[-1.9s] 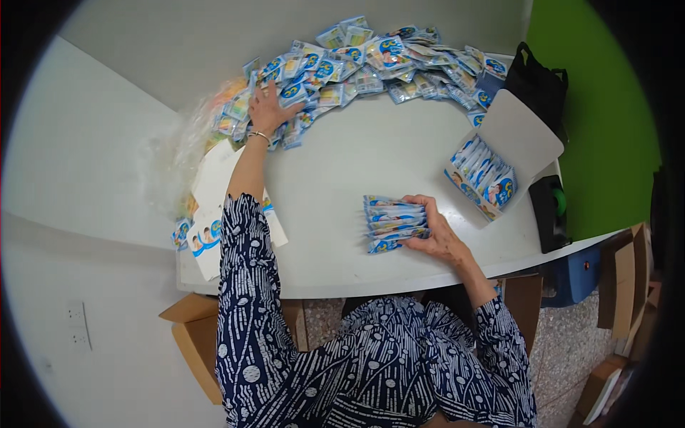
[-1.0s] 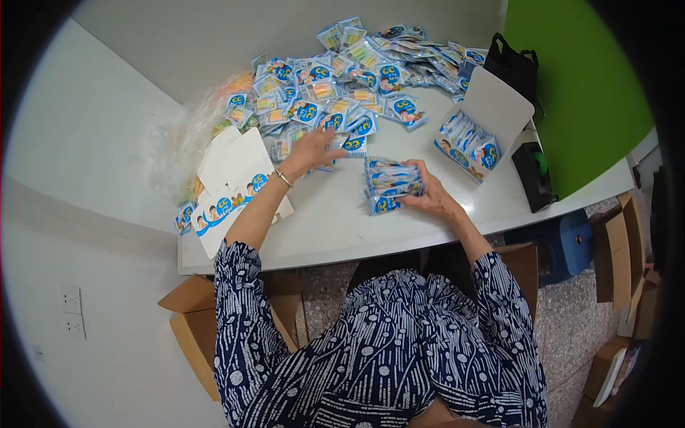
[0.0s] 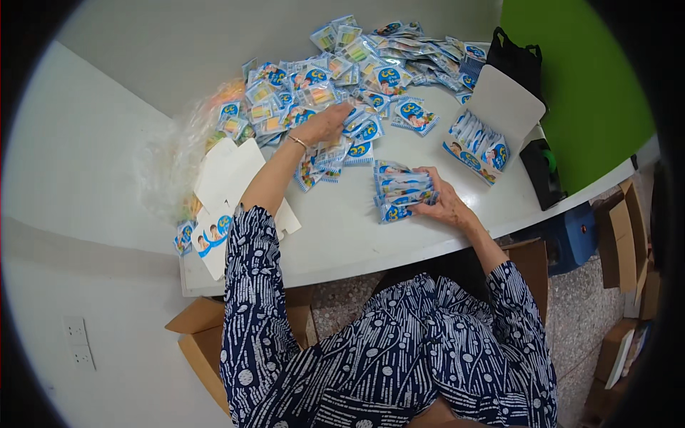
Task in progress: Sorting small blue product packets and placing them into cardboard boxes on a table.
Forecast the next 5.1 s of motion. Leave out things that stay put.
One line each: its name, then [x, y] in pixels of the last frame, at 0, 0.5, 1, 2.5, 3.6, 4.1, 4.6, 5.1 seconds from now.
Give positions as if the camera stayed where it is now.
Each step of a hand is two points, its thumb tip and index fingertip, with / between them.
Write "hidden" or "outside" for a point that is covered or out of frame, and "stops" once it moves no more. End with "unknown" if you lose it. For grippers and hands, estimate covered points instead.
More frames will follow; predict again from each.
small handful of blue candy packets: [352, 116] [361, 116] [371, 108] [388, 118] [376, 106] [355, 113] [383, 136] [380, 132]
left hand: [349, 120]/[360, 103] [348, 133]/[360, 107] [365, 123]/[365, 102] [388, 125]/[385, 119] [382, 109]/[381, 102] [360, 117]/[358, 110] [375, 151]/[382, 126] [371, 148]/[387, 125]

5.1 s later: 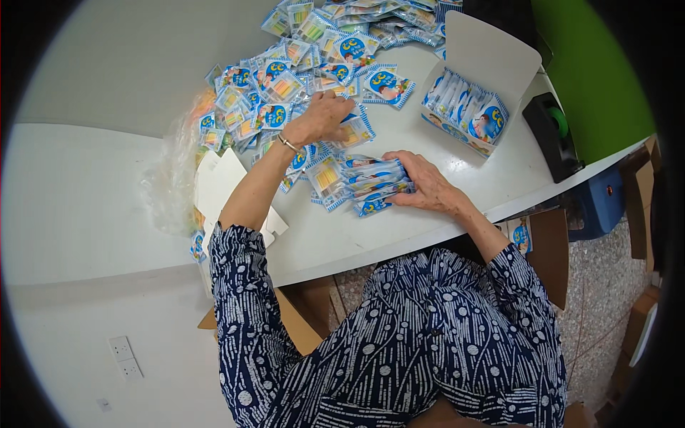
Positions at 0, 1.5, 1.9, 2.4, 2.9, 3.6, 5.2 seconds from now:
stack of blue candy packets: [378, 183] [379, 183] [380, 181] [380, 183] [388, 180] [393, 173] [470, 92]
small handful of blue candy packets: [346, 116] [361, 153] [381, 151] hidden hidden hidden hidden
left hand: [340, 135]/[352, 105] [349, 127]/[364, 144] [356, 124]/[377, 133] [376, 226]/[369, 156] [384, 207]/[379, 149] [386, 204]/[381, 137] [494, 116]/[463, 63]
right hand: [392, 202]/[386, 160] [392, 208]/[396, 132] [394, 213]/[404, 129] [396, 213]/[395, 137] [395, 210]/[392, 141] [399, 210]/[401, 137] [492, 130]/[500, 118]

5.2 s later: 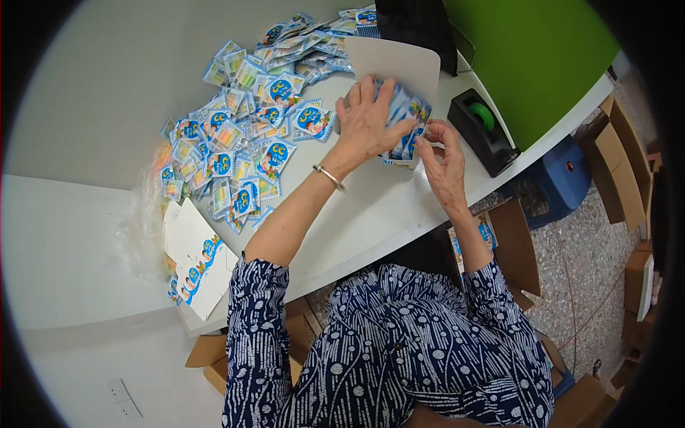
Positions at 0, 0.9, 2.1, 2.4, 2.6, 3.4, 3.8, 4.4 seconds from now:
stack of blue candy packets: [394, 109] [379, 114] [363, 156] [366, 160] [365, 160] [371, 161] [377, 165] hidden
white and blue printed candy box: [387, 120] [388, 124] [383, 156] [385, 159] [385, 159] [390, 162] stops
left hand: [419, 127]/[385, 83] [405, 135]/[381, 102] [322, 134]/[348, 131] [327, 137]/[349, 129] [330, 138]/[352, 129] [355, 145]/[352, 130] [350, 146]/[358, 126] [394, 154]/[408, 135]
right hand: [419, 141]/[427, 127] [400, 145]/[407, 104] [384, 199]/[365, 153] [383, 215]/[362, 168] [383, 219]/[360, 167] [384, 209]/[362, 167] [387, 213]/[365, 169] [392, 210]/[376, 180]

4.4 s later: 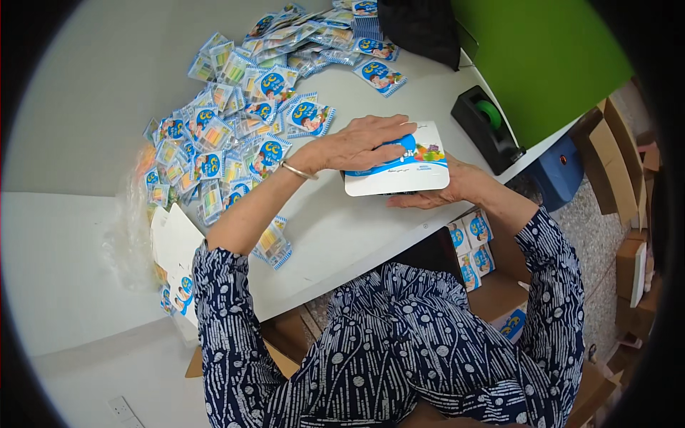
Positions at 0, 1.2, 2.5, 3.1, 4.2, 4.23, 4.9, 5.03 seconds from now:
left hand: [401, 152]/[413, 130] [347, 144]/[353, 129] [384, 204]/[387, 139] [386, 191]/[401, 152] [382, 185]/[409, 163] stops
right hand: [398, 210]/[380, 178] [415, 154]/[400, 120] [409, 208]/[393, 137] [412, 197]/[402, 137] [418, 182]/[411, 145] [418, 181]/[411, 146] [443, 186]/[420, 152] [440, 190]/[419, 157]

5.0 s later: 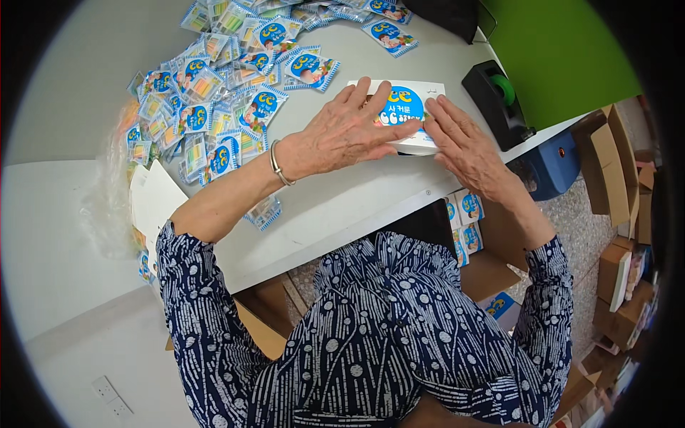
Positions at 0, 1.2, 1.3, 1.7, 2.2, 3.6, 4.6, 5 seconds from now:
left hand: [386, 149]/[419, 123] [361, 145]/[384, 127] [361, 145]/[384, 126] [374, 145]/[347, 107] [366, 147]/[350, 107] [375, 156]/[381, 129] [365, 134]/[348, 114] [358, 80]/[354, 74]
right hand: [444, 157]/[427, 119] [409, 159]/[402, 126] [405, 156]/[401, 122] [397, 141]/[392, 113] [407, 157]/[400, 121] [424, 148]/[412, 124] stops

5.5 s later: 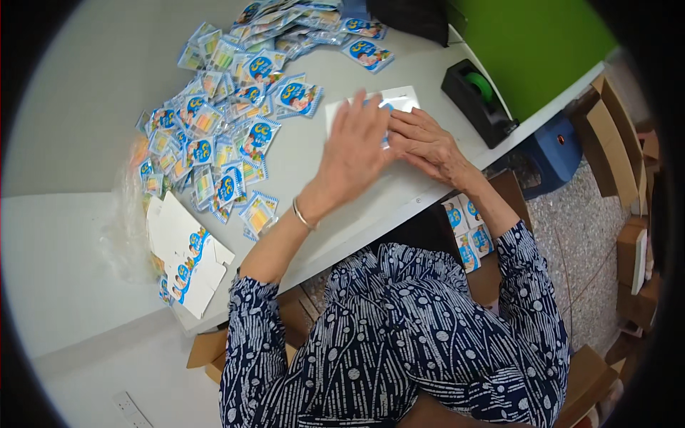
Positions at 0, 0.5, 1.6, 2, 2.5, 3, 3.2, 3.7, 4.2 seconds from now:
strip of clear tape: hidden hidden [506, 109] [521, 136] [523, 146] [400, 160] [396, 161] [400, 152] hidden
left hand: [383, 146]/[369, 104] [389, 158]/[386, 123] [396, 161]/[392, 130] unknown
right hand: [400, 155]/[387, 136] [502, 118]/[511, 100] [515, 115]/[519, 130] [530, 143]/[526, 153] [529, 141]/[528, 148] [410, 162]/[399, 177] [404, 160]/[396, 175] [401, 157]/[413, 172] [449, 127]/[452, 106]

